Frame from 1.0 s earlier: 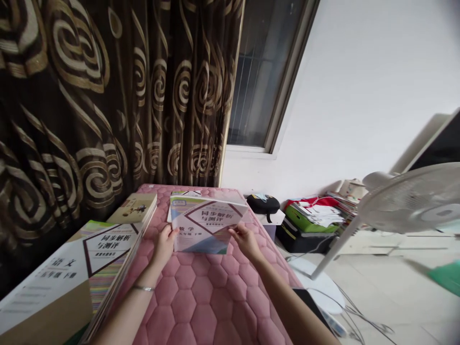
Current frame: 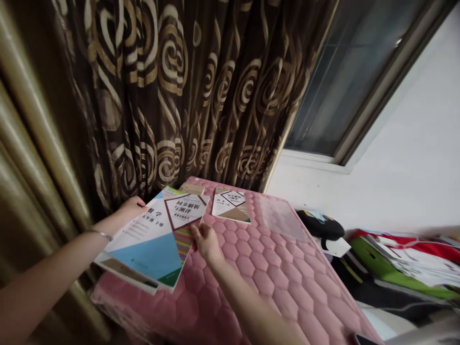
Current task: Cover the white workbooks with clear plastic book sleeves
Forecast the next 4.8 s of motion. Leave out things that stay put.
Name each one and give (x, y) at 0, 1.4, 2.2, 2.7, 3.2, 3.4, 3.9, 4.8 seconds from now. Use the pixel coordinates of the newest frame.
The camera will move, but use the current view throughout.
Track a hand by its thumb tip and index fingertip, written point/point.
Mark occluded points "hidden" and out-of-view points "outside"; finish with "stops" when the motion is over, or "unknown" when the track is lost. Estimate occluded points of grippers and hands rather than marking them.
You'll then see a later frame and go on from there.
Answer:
clear plastic book sleeve: (282, 218) (282, 218) (285, 211) (281, 210) (274, 245) (264, 257) (262, 263) (256, 256)
right hand: (190, 221)/(196, 232) (185, 235)/(186, 243) (291, 238)/(283, 232) (283, 232)/(277, 223) (282, 288)/(270, 280) (269, 309)/(267, 314) (291, 267)/(287, 268) (269, 267)/(256, 254)

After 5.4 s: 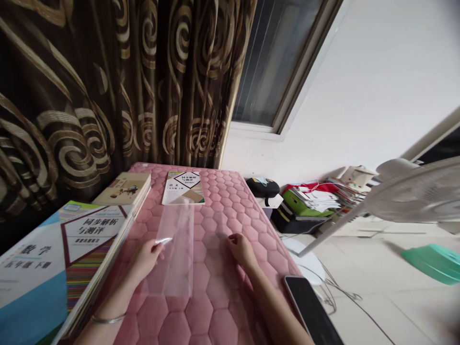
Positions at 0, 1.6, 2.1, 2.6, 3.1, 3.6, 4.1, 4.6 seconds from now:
white and tan Chinese workbook: (183, 187) (183, 187) (183, 186) (182, 184) (217, 201) (228, 245) stops
left hand: (164, 243)/(163, 251) (169, 251)/(166, 235) (169, 251)/(167, 235) (167, 251)/(167, 235) (169, 250)/(166, 235) (169, 249)/(166, 235) (204, 284)/(204, 253) (202, 288)/(204, 256)
right hand: (230, 240)/(229, 240) (232, 237)/(230, 230) unknown

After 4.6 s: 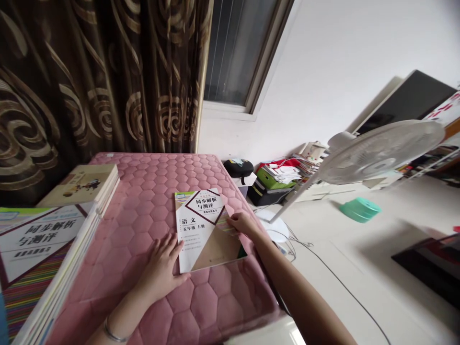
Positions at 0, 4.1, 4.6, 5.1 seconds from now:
white and tan Chinese workbook: (206, 229) hidden (180, 247) (174, 260)
clear plastic book sleeve: (144, 241) (157, 208) (173, 194) (168, 203)
left hand: (183, 271)/(183, 242) (135, 195)/(130, 197) (177, 180)/(173, 176) (177, 216)/(180, 215)

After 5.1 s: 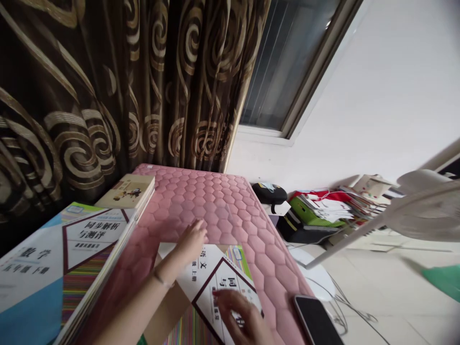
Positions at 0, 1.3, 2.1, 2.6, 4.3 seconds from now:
left hand: (203, 236)/(206, 235) (176, 278)/(177, 260) outside/(192, 312) (175, 328)/(181, 332) (167, 230)/(168, 221)
right hand: (217, 304)/(211, 303) (228, 294)/(227, 268) outside/(217, 318) (229, 334)/(224, 339) (177, 254)/(180, 240)

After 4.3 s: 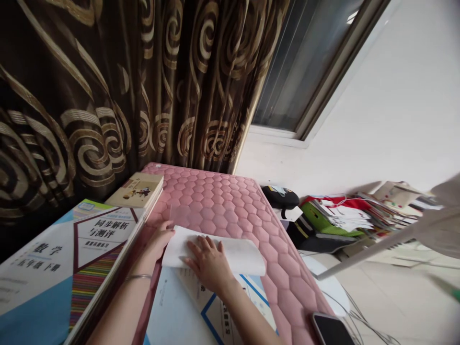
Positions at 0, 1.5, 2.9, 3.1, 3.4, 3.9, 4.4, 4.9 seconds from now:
clear plastic book sleeve: (205, 219) (206, 225) stops
left hand: (175, 231)/(175, 222) (177, 234)/(179, 222) (176, 237)/(177, 233) (176, 238)/(178, 233) stops
right hand: (185, 258)/(188, 243) (170, 273)/(176, 245) (174, 272)/(179, 251) (174, 271)/(179, 251) (196, 250)/(195, 252) (197, 249)/(197, 245) (196, 248)/(198, 246) (197, 248)/(197, 242)

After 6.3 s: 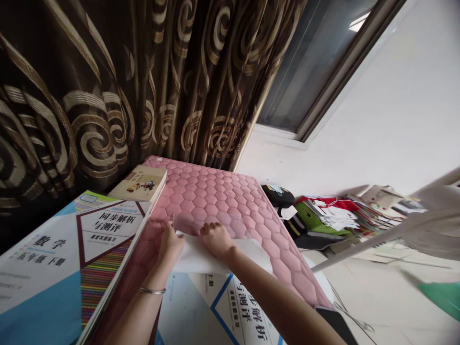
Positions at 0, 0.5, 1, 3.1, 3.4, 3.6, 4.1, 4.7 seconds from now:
right hand: (206, 233)/(203, 234) (198, 233)/(198, 234) (195, 228)/(195, 229) (190, 227)/(190, 228) (190, 227)/(190, 228) (190, 226)/(190, 227) (197, 236)/(197, 240) (227, 250)/(222, 243)

